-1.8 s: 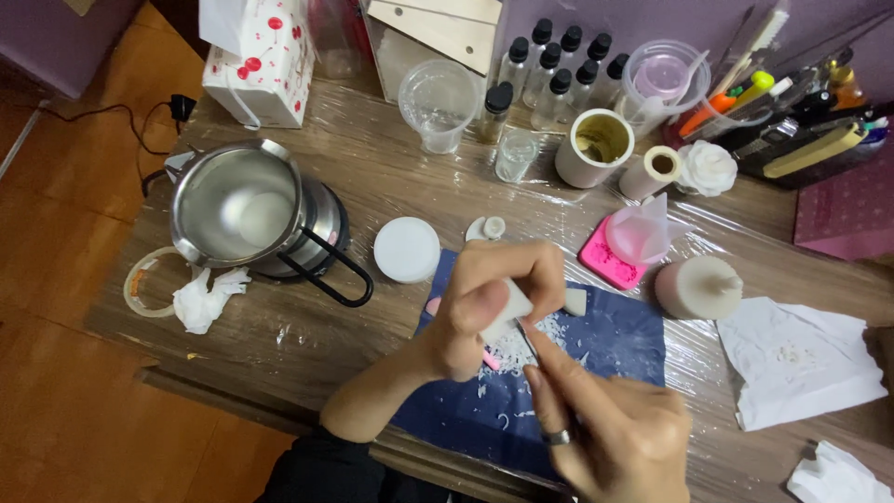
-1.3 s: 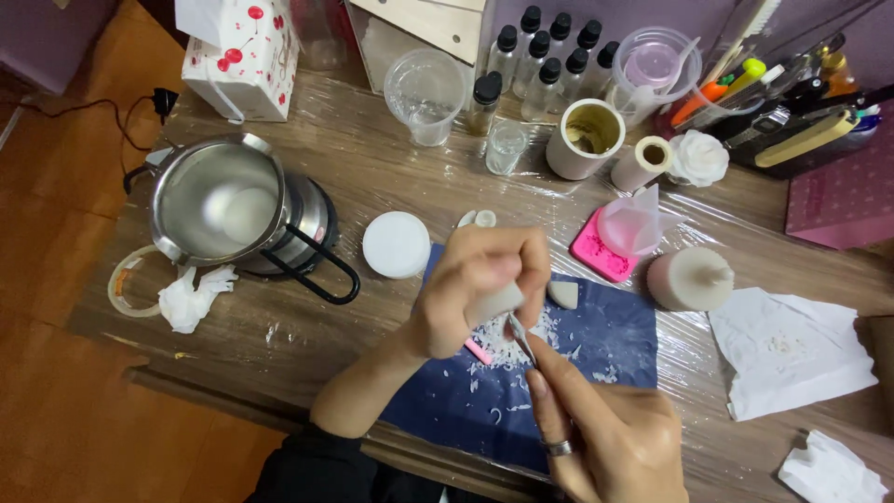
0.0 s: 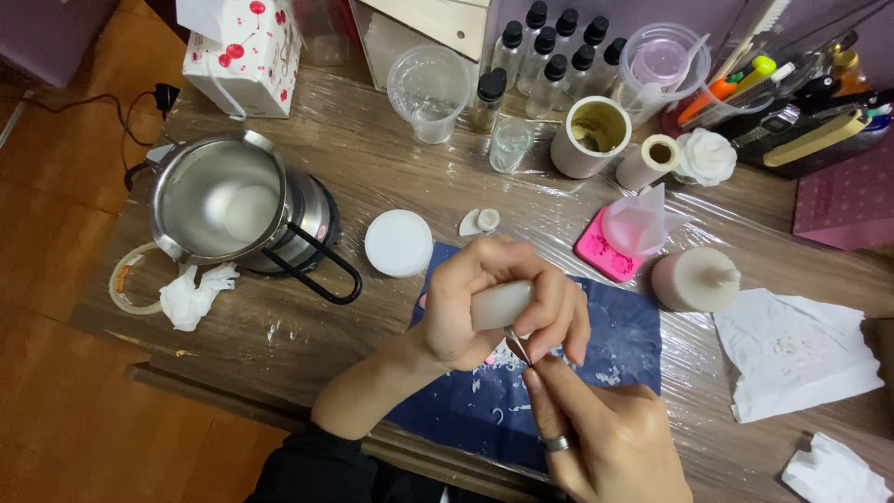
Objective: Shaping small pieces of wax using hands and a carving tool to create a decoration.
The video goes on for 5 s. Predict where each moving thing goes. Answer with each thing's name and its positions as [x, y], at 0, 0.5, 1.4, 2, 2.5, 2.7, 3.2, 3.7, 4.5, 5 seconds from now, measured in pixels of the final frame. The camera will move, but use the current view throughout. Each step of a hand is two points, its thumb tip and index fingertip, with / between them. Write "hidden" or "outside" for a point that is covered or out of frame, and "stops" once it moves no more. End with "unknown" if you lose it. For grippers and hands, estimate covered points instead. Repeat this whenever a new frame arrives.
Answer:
large white wax chunk: [500, 305] [503, 300] [493, 305] [498, 303] [510, 327] [503, 313] [491, 296] [515, 318] [509, 301] [482, 290]
thin metal carving tool: [518, 345] [525, 349] [509, 338] [517, 343] [521, 360] [505, 341] [515, 340] [527, 348] [510, 324] [502, 317]
left hand: [531, 251]/[516, 333] [529, 247]/[515, 321] [512, 259]/[509, 322] [509, 232]/[515, 319] [526, 267]/[524, 346] [529, 251]/[506, 327] [503, 221]/[500, 295] [513, 253]/[533, 336] [520, 239]/[513, 304] [506, 224]/[481, 278]
right hand: [534, 389]/[530, 364] [530, 379]/[520, 361] [530, 384]/[513, 349] [536, 388]/[522, 357] [548, 409]/[521, 361] [543, 406]/[529, 390] [533, 383]/[521, 360] [544, 394]/[536, 376] [533, 372]/[522, 349] [521, 357]/[527, 373]

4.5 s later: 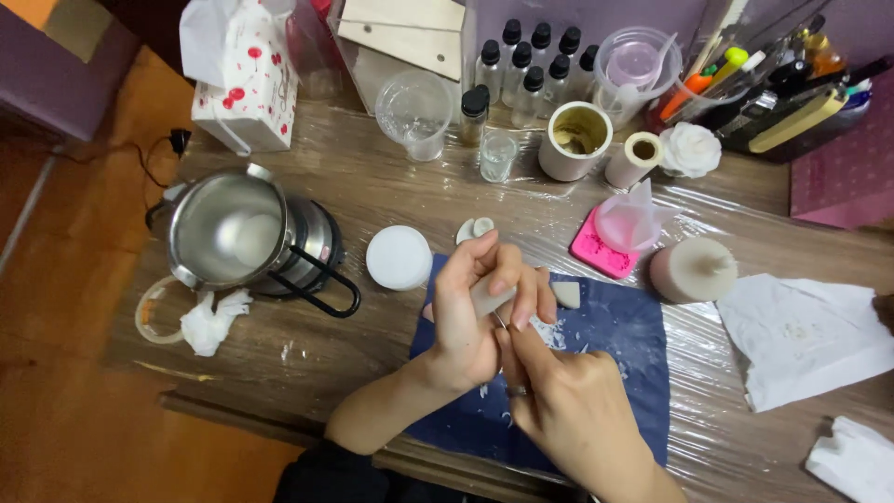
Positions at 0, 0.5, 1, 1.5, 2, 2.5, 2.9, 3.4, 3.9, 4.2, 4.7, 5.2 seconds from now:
large white wax chunk: [489, 295] [465, 288] [465, 296] [456, 297] [463, 307] [463, 310] [460, 309] [457, 309] [455, 308] [475, 252] [461, 294] [474, 290]
thin metal carving tool: [500, 320] [490, 313] [498, 339] [484, 332] [481, 347] [480, 353] [484, 351] [488, 349] [485, 342] [517, 339] [509, 346] [520, 333]
left hand: [495, 237]/[493, 298] [483, 224]/[461, 276] [477, 228]/[468, 301] [452, 234]/[459, 292] [481, 232]/[464, 305] [463, 241]/[454, 326] [454, 238]/[438, 323] [459, 240]/[450, 324] [457, 222]/[438, 296] [452, 252]/[476, 221] [443, 237]/[501, 314] [444, 261]/[523, 275]
right hand: [526, 365]/[513, 343] [511, 350]/[517, 365] [507, 366]/[523, 383] [497, 363]/[517, 390] [499, 388]/[515, 401] [496, 388]/[503, 392] [502, 387]/[505, 398] [511, 387]/[500, 373] [499, 374]/[510, 395] [522, 369]/[519, 330] [518, 375]/[512, 349] [526, 355]/[521, 334]

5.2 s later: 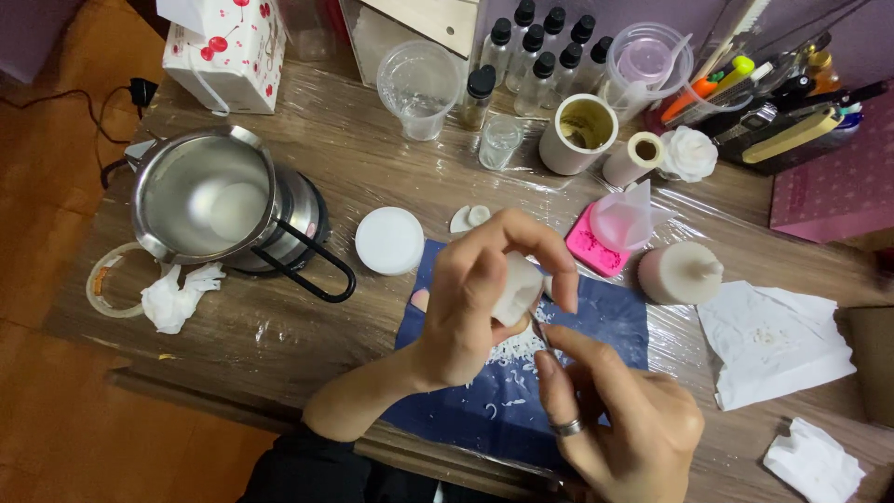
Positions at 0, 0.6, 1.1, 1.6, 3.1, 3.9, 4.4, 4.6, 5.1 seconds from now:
large white wax chunk: [515, 289] [540, 311] [527, 297] [522, 292] [520, 322] [510, 314] [523, 295] [535, 293] [546, 306]
thin metal carving tool: [541, 334] [564, 358] [559, 339] [554, 333] [561, 359] [548, 353] [543, 339] stops
left hand: [496, 257]/[561, 275] [555, 308]/[553, 328] [544, 246]/[580, 307] [533, 258]/[571, 270] [576, 332]/[542, 340] [560, 312]/[536, 329] [540, 259]/[565, 300] [558, 261]/[573, 295] [581, 267]/[585, 326]
right hand: [546, 358]/[542, 335] [563, 371]/[558, 352] [565, 365]/[562, 336] [557, 370]/[561, 349] [553, 371]/[560, 379] [555, 380]/[559, 376] [552, 375]/[543, 347] [551, 365]/[544, 335] [551, 372]/[541, 337]

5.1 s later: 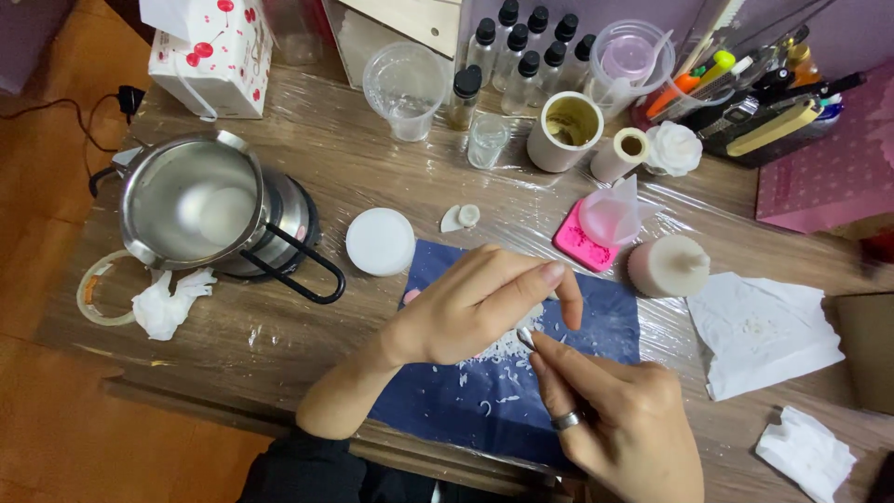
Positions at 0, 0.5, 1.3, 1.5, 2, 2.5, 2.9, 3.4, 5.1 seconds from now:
large white wax chunk: [529, 311] [540, 321] [528, 289] [529, 291] [536, 301] [540, 294] [540, 291] [539, 282] [525, 346]
thin metal carving tool: [527, 338] [522, 341] [532, 323] [524, 326] [522, 331] [523, 320] [523, 316] [522, 306] hidden
left hand: [563, 271]/[570, 329] [572, 279]/[577, 334] [549, 237]/[575, 300] [551, 243]/[572, 300] [557, 262]/[577, 322] [558, 248]/[580, 315] [559, 242]/[583, 310] [553, 228]/[583, 303] [556, 395]/[564, 372]
right hand: [540, 375]/[529, 340] [533, 369]/[520, 347] [545, 362]/[535, 328] [539, 365]/[530, 330] [543, 371]/[528, 338] [536, 353]/[526, 334] [533, 343]/[526, 333] [535, 334]/[524, 328] outside

